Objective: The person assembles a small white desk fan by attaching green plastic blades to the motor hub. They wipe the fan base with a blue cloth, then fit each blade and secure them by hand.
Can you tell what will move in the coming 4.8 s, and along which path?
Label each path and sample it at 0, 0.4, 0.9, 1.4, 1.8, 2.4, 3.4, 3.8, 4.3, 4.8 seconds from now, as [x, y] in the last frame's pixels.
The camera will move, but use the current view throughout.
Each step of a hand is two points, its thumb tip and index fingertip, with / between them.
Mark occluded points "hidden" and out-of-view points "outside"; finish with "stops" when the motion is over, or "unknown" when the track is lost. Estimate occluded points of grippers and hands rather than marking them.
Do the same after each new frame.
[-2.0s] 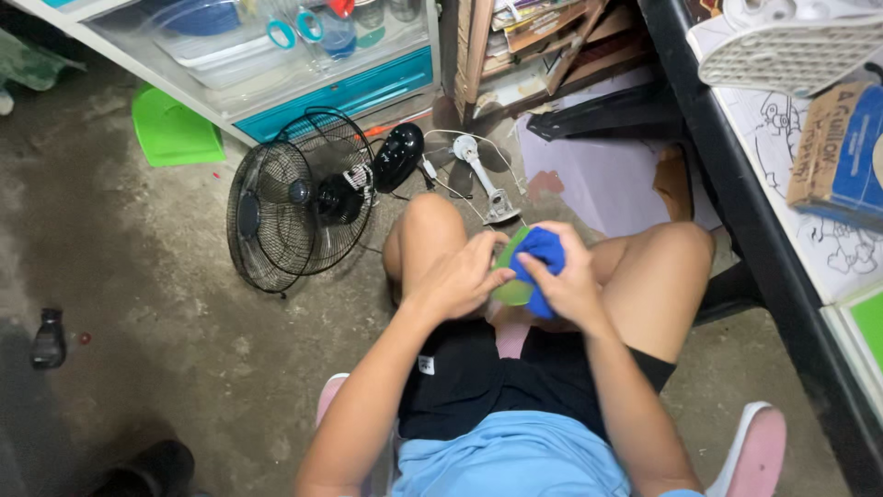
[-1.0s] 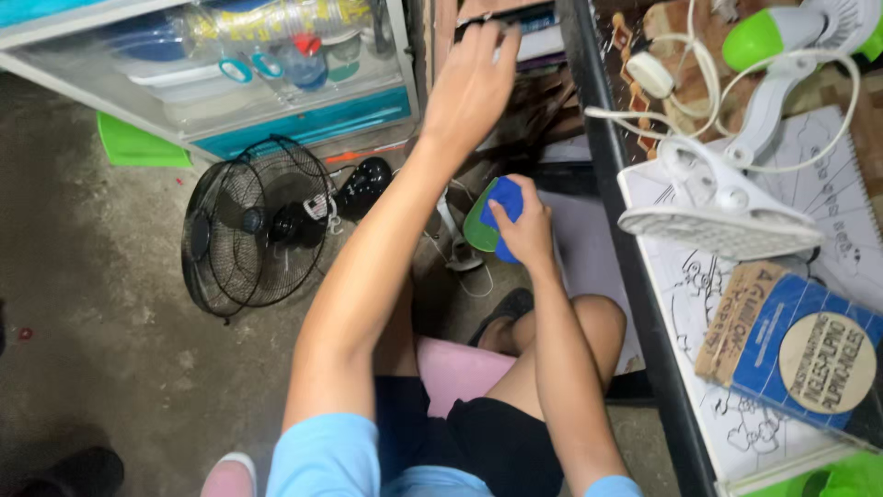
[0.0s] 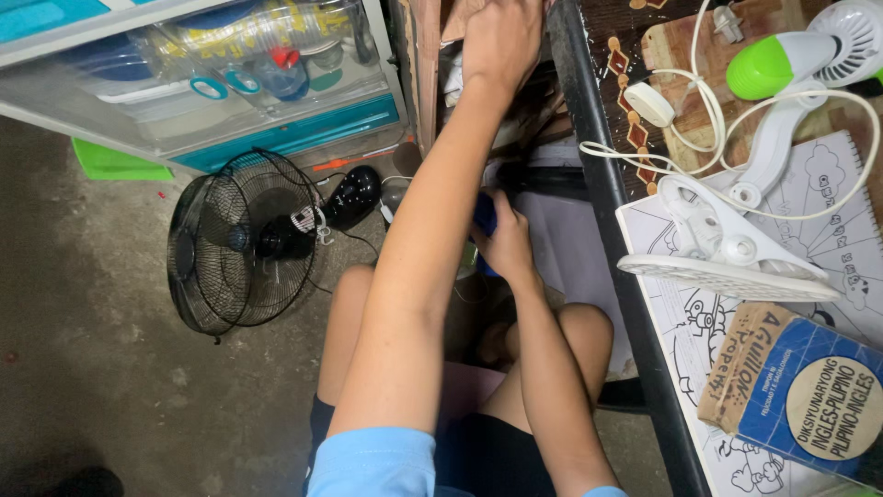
green plastic fan blade: [468, 255] [466, 256] [467, 254] [469, 258] [466, 255] [462, 240] [464, 242] [464, 242] [466, 243] [461, 233]
left hand: [523, 13]/[519, 10] [519, 11]/[510, 11] [513, 18]/[513, 7] [521, 4]/[515, 4] [514, 18]/[512, 7] [510, 56]/[505, 2] [488, 17]/outside [489, 17]/outside [484, 19]/outside [462, 267]/[449, 212]

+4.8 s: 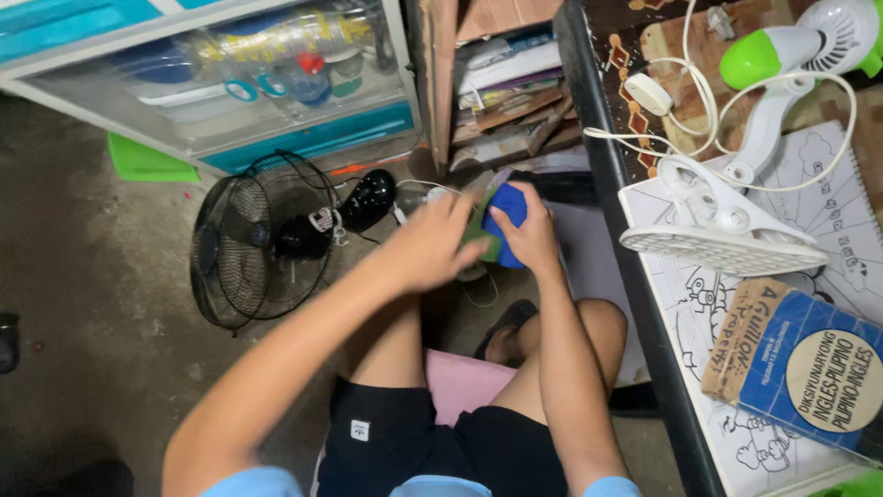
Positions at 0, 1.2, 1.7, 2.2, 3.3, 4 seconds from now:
green plastic fan blade: [481, 224] [403, 298] [408, 321] [421, 320] [507, 225] [522, 231]
blue cloth: [506, 213] [427, 318] [447, 328] [447, 331] [530, 250] [547, 257]
left hand: [483, 248]/[474, 197] [372, 329]/[380, 312] [370, 323]/[373, 312] [392, 323]/[393, 311] [519, 72]/outside [520, 96]/outside
right hand: [495, 210]/[511, 187] [411, 310]/[444, 291] [461, 301]/[453, 285] [426, 312]/[431, 305] [507, 215]/[518, 217] [523, 221]/[531, 221]

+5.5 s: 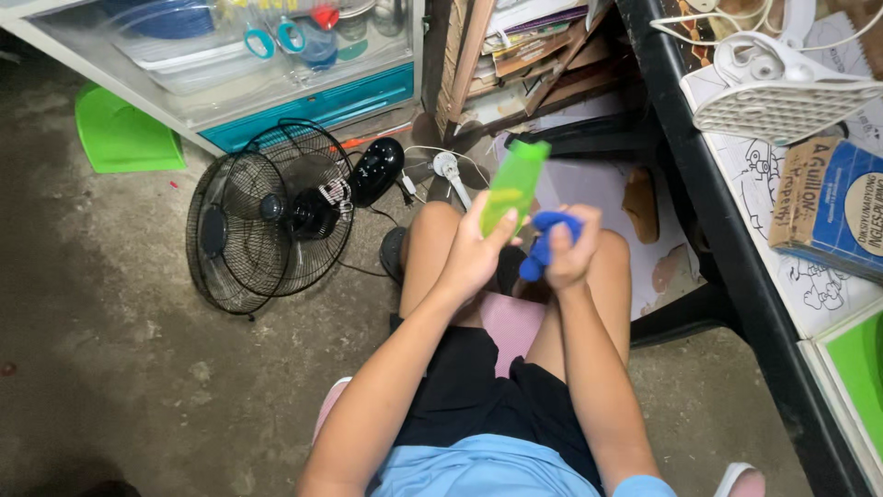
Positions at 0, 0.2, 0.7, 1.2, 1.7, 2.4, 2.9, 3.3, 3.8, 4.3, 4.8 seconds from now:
green plastic fan blade: [513, 186] [523, 183] [523, 177] [533, 201] [536, 198] [523, 197] [542, 216] [527, 204] [515, 210] [522, 220] [526, 227]
blue cloth: [548, 239] [518, 257] [520, 238] [520, 244] [528, 232] [538, 224] [526, 266] [534, 256] [529, 263] [523, 262] [549, 212]
left hand: [514, 210]/[520, 201] [507, 210]/[514, 201] [503, 209]/[512, 184] [517, 220]/[519, 205] [510, 217]/[521, 207] [515, 219]/[513, 209] [523, 218]/[518, 214] [510, 211]/[506, 210] [509, 219]/[503, 208] [513, 215]/[504, 216] [521, 229]/[510, 222]
right hand: [551, 227]/[559, 213] [515, 243]/[517, 236] [506, 225]/[513, 216] [499, 235]/[510, 225] [522, 220]/[529, 211] [544, 207]/[559, 189] [562, 204]/[561, 189] [576, 206]/[551, 189] [532, 208]/[530, 199] [555, 213]/[556, 174] [556, 199]/[578, 189]

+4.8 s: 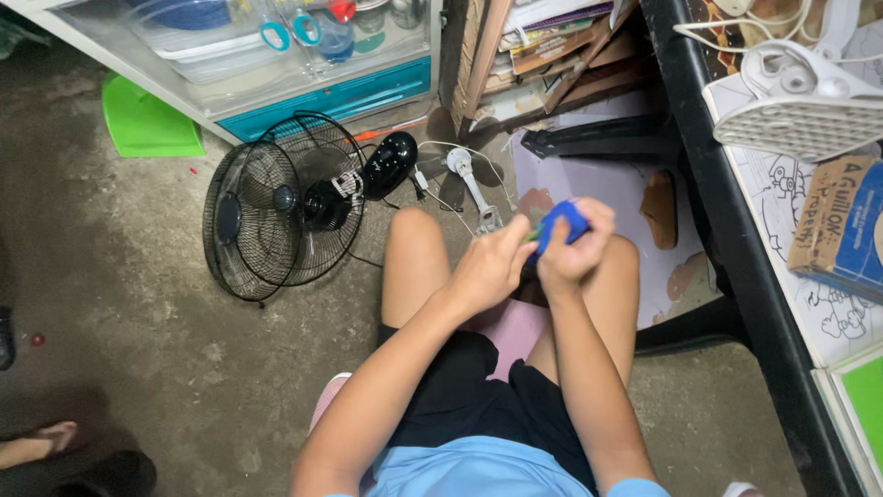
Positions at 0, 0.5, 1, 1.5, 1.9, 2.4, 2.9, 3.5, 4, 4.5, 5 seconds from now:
green plastic fan blade: [537, 237] [559, 270] [698, 353] outside outside stops
blue cloth: [560, 224] [581, 318] [750, 419] outside outside [767, 328] [625, 286] [541, 266] [549, 274] [531, 286] [516, 287]
left hand: [530, 241]/[520, 233] [542, 259]/[537, 247] [602, 288]/[608, 269] [678, 307]/[678, 301] [722, 323]/[718, 317] [674, 264]/[678, 265] [563, 231]/[563, 229] [460, 211]/[444, 227] [451, 214]/[437, 230] [454, 251]/[434, 245] [447, 264]/[435, 250]
right hand: [567, 210]/[590, 201] [603, 279]/[588, 268] [757, 396]/[773, 406] outside outside [774, 309]/[802, 272] [622, 266]/[627, 236] [549, 245]/[558, 222] [552, 254]/[544, 243] [513, 254]/[522, 244] [498, 257]/[503, 237]

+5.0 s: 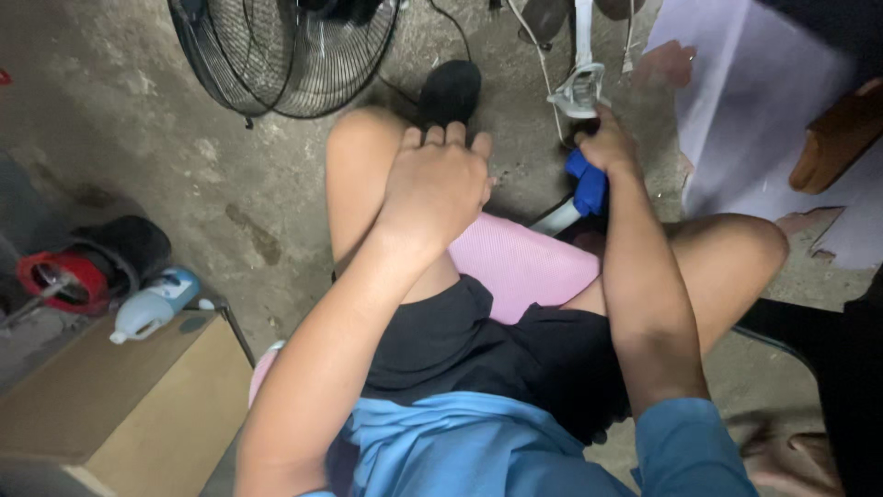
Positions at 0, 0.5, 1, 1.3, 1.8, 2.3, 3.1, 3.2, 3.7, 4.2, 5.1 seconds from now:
blue cloth: [586, 181] [577, 168] [563, 142] [624, 153] [797, 482] outside outside outside outside [730, 478] outside
white clip fan with gray blades: [582, 41] [584, 37] [577, 39] [656, 98] hidden hidden hidden hidden hidden hidden hidden
left hand: [486, 178]/[471, 145] [484, 193]/[461, 165] [484, 200]/[466, 156] [492, 196]/[476, 151] [693, 276]/[644, 133] [632, 433]/[703, 336] [601, 466]/[731, 324] [597, 466]/[729, 331] outside/[789, 394] [629, 489]/[782, 418] outside/[754, 404]
right hand: [578, 131]/[599, 96] [588, 124]/[586, 99] [565, 115]/[564, 101] [642, 95]/[677, 58] outside outside outside outside outside [721, 482]/[766, 481] outside

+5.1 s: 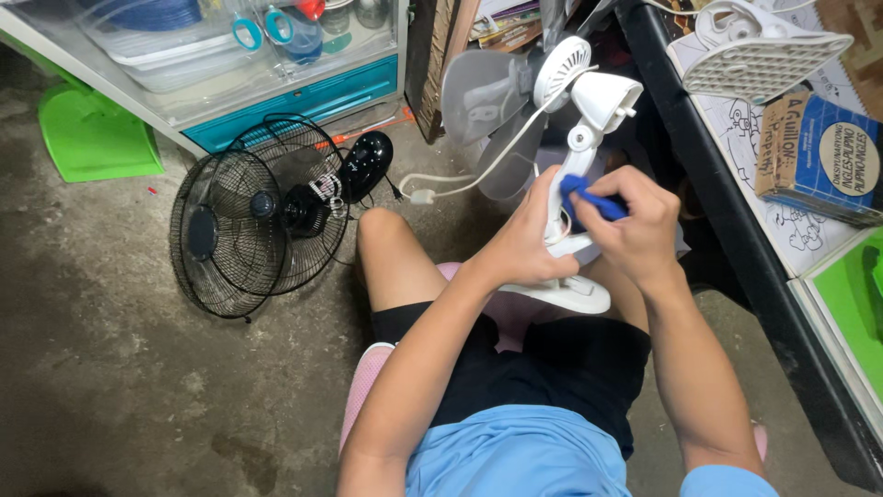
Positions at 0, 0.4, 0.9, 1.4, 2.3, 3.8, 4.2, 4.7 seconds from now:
blue cloth: [590, 199] [579, 218] [633, 204] [612, 215] outside hidden hidden hidden
white clip fan with gray blades: [575, 156] [570, 161] [575, 164] [567, 167] [559, 161] [380, 167] [383, 164] [394, 171]
left hand: [570, 260]/[562, 166] [569, 265]/[561, 171] [564, 270]/[576, 180] [564, 258]/[560, 170] [563, 249]/[554, 161] [431, 221]/[378, 173] [431, 221]/[382, 171] [440, 230]/[395, 178]
right hand: [577, 194]/[594, 191] [569, 222]/[581, 207] [665, 172]/[692, 159] [649, 218]/[644, 198] [873, 222]/outside outside outside outside

